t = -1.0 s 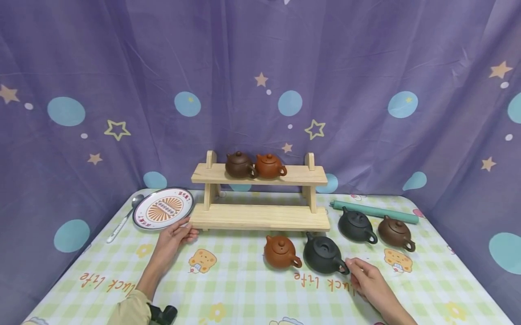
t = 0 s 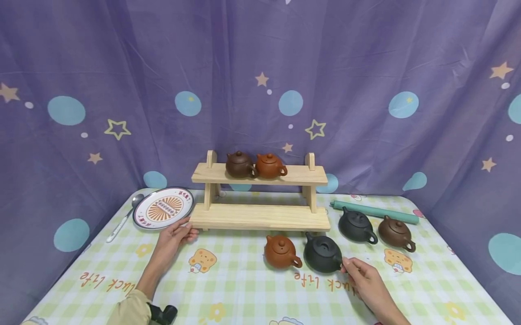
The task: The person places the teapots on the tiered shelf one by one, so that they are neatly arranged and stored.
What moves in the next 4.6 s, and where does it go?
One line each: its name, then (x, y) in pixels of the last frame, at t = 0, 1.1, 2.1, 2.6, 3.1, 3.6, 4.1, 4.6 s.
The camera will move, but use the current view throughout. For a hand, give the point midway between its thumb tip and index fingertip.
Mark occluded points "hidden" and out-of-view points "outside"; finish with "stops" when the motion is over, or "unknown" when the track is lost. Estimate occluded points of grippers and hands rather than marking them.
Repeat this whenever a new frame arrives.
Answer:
black teapot with a flat lid: (323, 254) (323, 247) (323, 238) (321, 227) (319, 216) (317, 205) (318, 195) (315, 185)
right hand: (335, 264) (338, 256) (340, 246) (338, 236) (335, 225) (333, 214) (332, 203) (330, 193)

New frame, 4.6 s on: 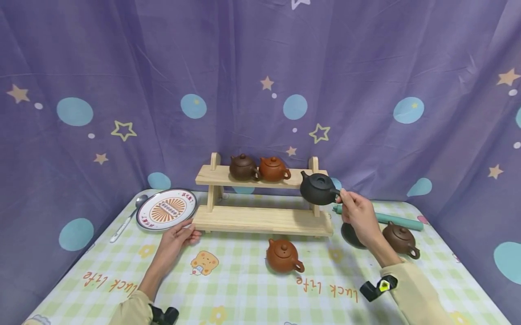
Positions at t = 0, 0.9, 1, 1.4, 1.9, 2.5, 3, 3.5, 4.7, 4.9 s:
black teapot with a flat lid: (318, 189) (312, 178) (312, 177) (309, 175) (305, 171) stops
right hand: (333, 197) (325, 185) (324, 184) (320, 181) (316, 177) (313, 177) (312, 177) (312, 177) (327, 210) (329, 219)

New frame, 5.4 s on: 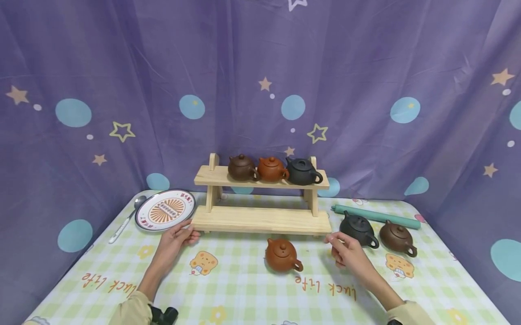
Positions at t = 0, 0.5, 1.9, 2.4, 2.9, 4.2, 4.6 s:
right hand: (320, 238) (311, 252) (291, 263) (287, 265) (288, 265) (285, 259) (284, 254)

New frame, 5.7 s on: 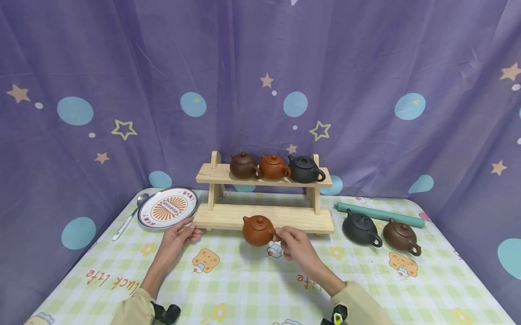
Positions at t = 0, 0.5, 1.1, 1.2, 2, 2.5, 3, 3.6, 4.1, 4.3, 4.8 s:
reddish-brown clay teapot: (258, 230) (252, 221) (250, 215) (250, 214) (245, 211) (240, 211) stops
right hand: (269, 235) (263, 227) (259, 221) (259, 220) (251, 217) (245, 217) (245, 218) (244, 217) (253, 217) (257, 218) (272, 220)

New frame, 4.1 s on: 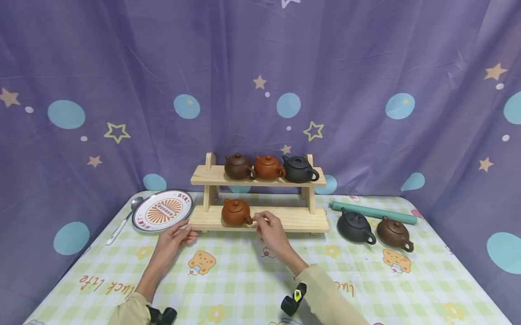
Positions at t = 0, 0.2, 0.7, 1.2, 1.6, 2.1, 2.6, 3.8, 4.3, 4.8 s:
right hand: (249, 218) (252, 218) (267, 221) (284, 227) (300, 230) (323, 234) (345, 237) (375, 233) (370, 234) (364, 235)

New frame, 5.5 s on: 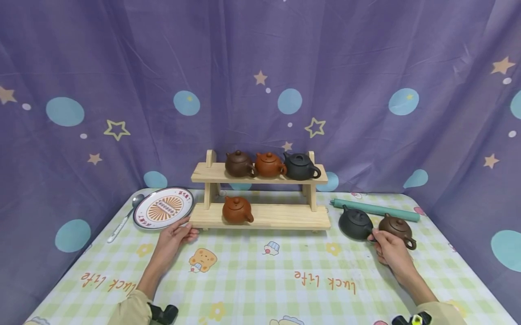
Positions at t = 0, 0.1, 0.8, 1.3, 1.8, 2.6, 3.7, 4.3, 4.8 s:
black teapot with a knobbed lid: (356, 224) (356, 224) (356, 225) (353, 226) (353, 222) (343, 220) (320, 219) (307, 216) (296, 215)
right hand: (364, 233) (365, 233) (368, 234) (366, 235) (367, 232) (358, 232) (335, 229) (322, 225) (310, 223)

